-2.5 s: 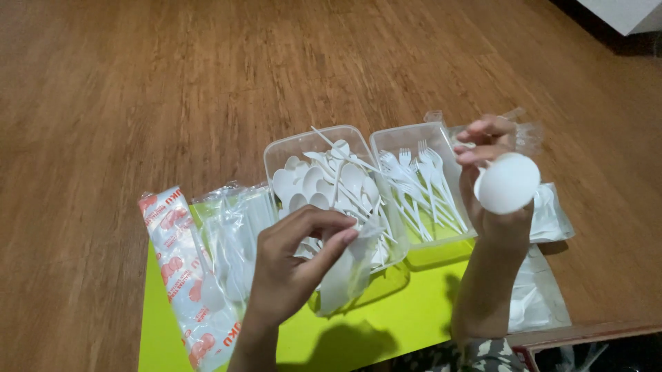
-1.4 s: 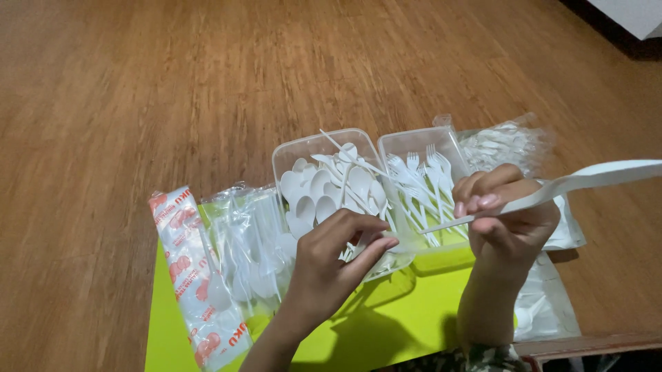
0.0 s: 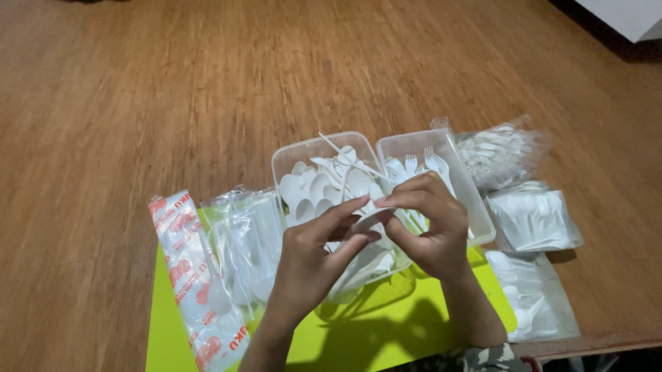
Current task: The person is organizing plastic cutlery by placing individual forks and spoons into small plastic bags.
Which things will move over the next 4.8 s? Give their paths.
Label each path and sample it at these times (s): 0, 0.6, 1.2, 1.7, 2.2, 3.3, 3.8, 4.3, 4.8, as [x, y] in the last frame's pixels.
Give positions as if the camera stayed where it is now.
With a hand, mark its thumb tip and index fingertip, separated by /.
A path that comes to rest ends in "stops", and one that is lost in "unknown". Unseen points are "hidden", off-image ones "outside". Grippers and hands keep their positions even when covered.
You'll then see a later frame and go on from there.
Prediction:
small clear plastic bag: [357, 267] [344, 269] [345, 252] [347, 231] [344, 227] [323, 222] [253, 224] [252, 243] [252, 243]
white plastic spoon: [362, 227] [344, 261] [340, 254] [332, 236] [332, 232] [313, 223] [261, 233] [261, 254] [261, 254]
white plastic fork: hidden hidden [336, 262] [337, 239] [337, 232] [318, 225] [266, 229] [271, 248] [271, 248]
left hand: [368, 243]/[366, 200] [366, 243]/[355, 200] [339, 289]/[326, 227] [298, 252]/[295, 239] [299, 251]/[300, 233] [287, 239]/[286, 216] [163, 266]/[119, 244] [152, 269]/[115, 257] [106, 340]/[69, 328]
right hand: [385, 221]/[382, 204] [356, 271]/[354, 244] [405, 258]/[381, 252] [396, 252]/[393, 220] [367, 248]/[361, 224] [363, 237]/[346, 220] [304, 268]/[277, 238] [299, 323]/[293, 278] [255, 359]/[235, 345]

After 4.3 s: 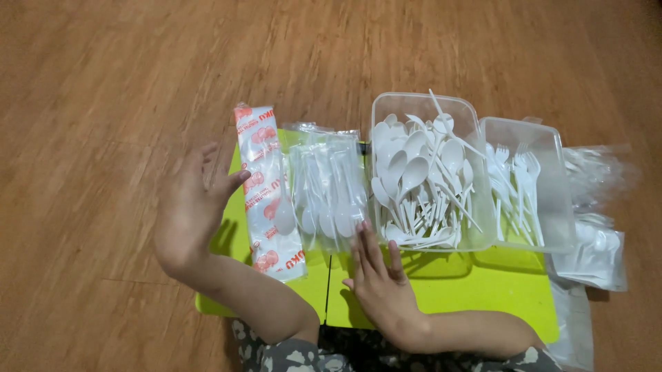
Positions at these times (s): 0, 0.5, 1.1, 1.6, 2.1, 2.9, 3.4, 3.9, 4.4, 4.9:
small clear plastic bag: hidden hidden hidden [285, 267] [406, 243] [465, 247] [474, 249] [469, 241] stops
white plastic fork: hidden hidden hidden hidden hidden hidden hidden [518, 196] [578, 141] outside
left hand: [242, 176]/[209, 152] [210, 225]/[177, 201] [192, 216]/[164, 199] [210, 203]/[180, 187] [431, 243]/[425, 207] [492, 228]/[500, 224] [489, 230]/[489, 225] [478, 219]/[478, 212] [474, 216]/[475, 206] [484, 216]/[481, 201]
right hand: [346, 277]/[359, 234] [299, 293]/[285, 274] [297, 272]/[296, 269] [311, 272]/[307, 267] [446, 206]/[442, 200] [491, 200]/[495, 187] [500, 196]/[498, 196] [513, 201]/[516, 189] [554, 188]/[552, 185] [590, 208]/[589, 198]

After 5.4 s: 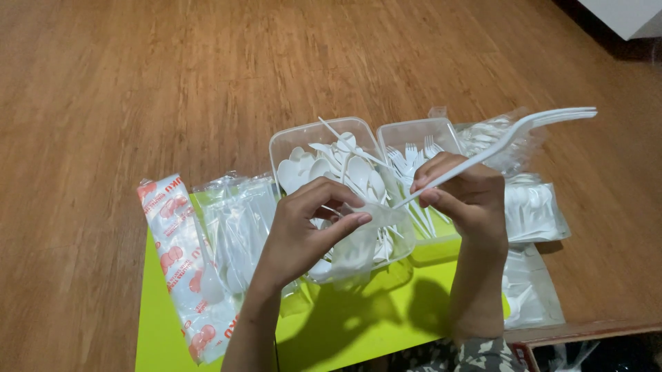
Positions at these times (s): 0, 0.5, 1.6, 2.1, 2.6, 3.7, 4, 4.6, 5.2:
small clear plastic bag: [357, 246] [354, 245] [357, 258] [358, 256] [353, 254] [293, 237] [292, 236] [293, 236] [320, 234]
white plastic fork: [491, 152] [474, 167] [427, 177] [390, 216] [382, 220] [308, 191] [308, 190] [311, 192] [322, 223]
left hand: [368, 220]/[360, 205] [366, 223]/[362, 207] [391, 227]/[394, 203] [382, 210]/[386, 199] [372, 203]/[376, 194] [285, 179]/[287, 171] [285, 179]/[287, 172] [289, 180]/[291, 172] [295, 206]/[295, 199]
right hand: [422, 192]/[420, 186] [409, 198]/[408, 191] [425, 205]/[423, 138] [413, 201]/[407, 168] [391, 205]/[390, 186] [352, 214]/[341, 210] [344, 200]/[352, 203] [365, 193]/[382, 207] [387, 225]/[416, 251]

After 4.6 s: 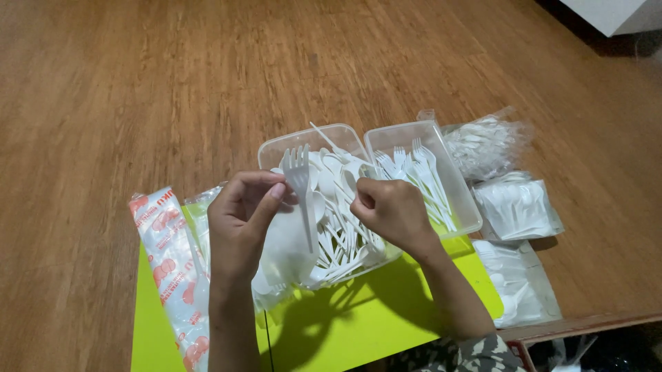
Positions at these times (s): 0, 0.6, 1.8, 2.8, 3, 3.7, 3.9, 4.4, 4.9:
small clear plastic bag: [288, 243] [313, 239] [349, 299] [317, 256] [316, 256] [319, 271] [333, 272] [336, 267] [338, 263]
white plastic fork: [303, 198] [315, 229] [359, 289] [357, 207] [356, 207] [349, 225] [350, 254] [352, 249] hidden
white plastic spoon: [346, 181] [323, 180] [365, 202] [443, 204] [448, 205] [405, 216] [370, 226] [359, 220] [342, 238]
left hand: [281, 188]/[282, 180] [287, 213]/[287, 206] [351, 272]/[350, 262] [353, 225]/[350, 210] [353, 228]/[350, 210] [366, 232]/[364, 214] [367, 236]/[378, 220] [368, 237]/[370, 209] [364, 233]/[357, 182]
right hand: [359, 196]/[376, 209] [379, 227]/[409, 252] [370, 203]/[359, 163] [527, 190]/[546, 190] [526, 195]/[549, 194] [476, 199]/[491, 200] [417, 211]/[413, 205] [402, 201]/[396, 183] [371, 241]/[360, 222]

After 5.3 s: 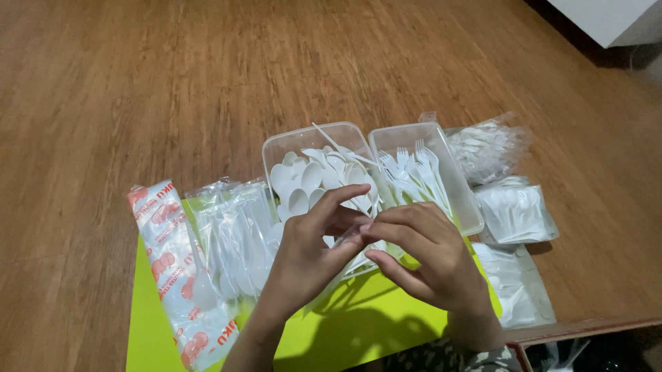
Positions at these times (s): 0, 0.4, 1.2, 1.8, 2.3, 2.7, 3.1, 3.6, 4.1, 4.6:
small clear plastic bag: [339, 263] [346, 253] [366, 245] [349, 234] [340, 236] [332, 222] [306, 196] [326, 233] [341, 250] [304, 206]
white plastic fork: hidden hidden [379, 245] [361, 225] [356, 235] [336, 222] [310, 198] [331, 235] [320, 222] [310, 211]
white plastic spoon: hidden hidden [363, 245] [340, 229] [337, 231] [322, 223] [303, 212] [314, 238] [311, 220] [308, 203]
left hand: [366, 243]/[367, 190] [370, 247]/[369, 196] [367, 261]/[350, 173] [342, 210]/[341, 190] [339, 221]/[344, 195] [322, 185]/[317, 177] [265, 171]/[258, 170] [333, 217]/[325, 201] [355, 255]/[355, 202] [282, 236]/[248, 174]
right hand: [369, 254]/[369, 234] [372, 250]/[379, 236] [374, 238]/[378, 224] [355, 236]/[353, 207] [363, 235]/[361, 182] [359, 250]/[348, 215] [355, 244]/[375, 240] [370, 243]/[362, 187] [365, 248]/[361, 246] [363, 186]/[371, 179]

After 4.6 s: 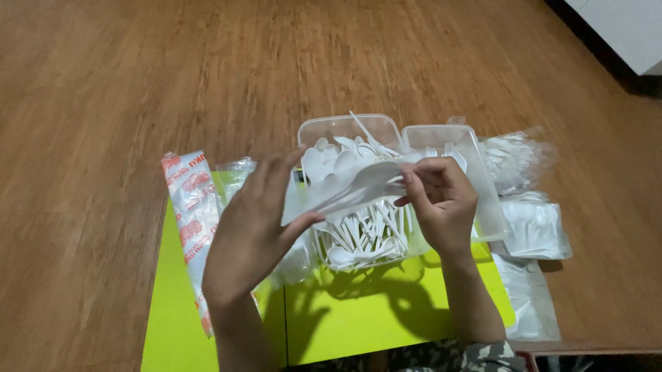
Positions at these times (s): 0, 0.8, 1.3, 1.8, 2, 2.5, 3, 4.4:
small clear plastic bag: [346, 191] [291, 229] [278, 218] stops
white plastic fork: [352, 196] [295, 233] [291, 234] [291, 234] [291, 234] [291, 234] [291, 234] hidden
white plastic spoon: [352, 188] [283, 236] [276, 240] [276, 240] [276, 240] [276, 240] [276, 240] hidden
small clear plastic bag: hidden hidden hidden hidden hidden [244, 321] [281, 291] [371, 248]
left hand: [322, 217]/[299, 151] [225, 209]/[210, 182] [155, 240]/[110, 224] [154, 236]/[111, 227] [144, 240]/[101, 227] [139, 241]/[94, 228] [203, 197]/[190, 172] [396, 234]/[403, 215]
right hand: [406, 179]/[415, 173] [307, 274]/[310, 268] [275, 341]/[265, 324] [264, 335]/[253, 325] [262, 334]/[250, 315] [266, 327]/[260, 320] [318, 263]/[311, 262] [432, 174]/[432, 175]

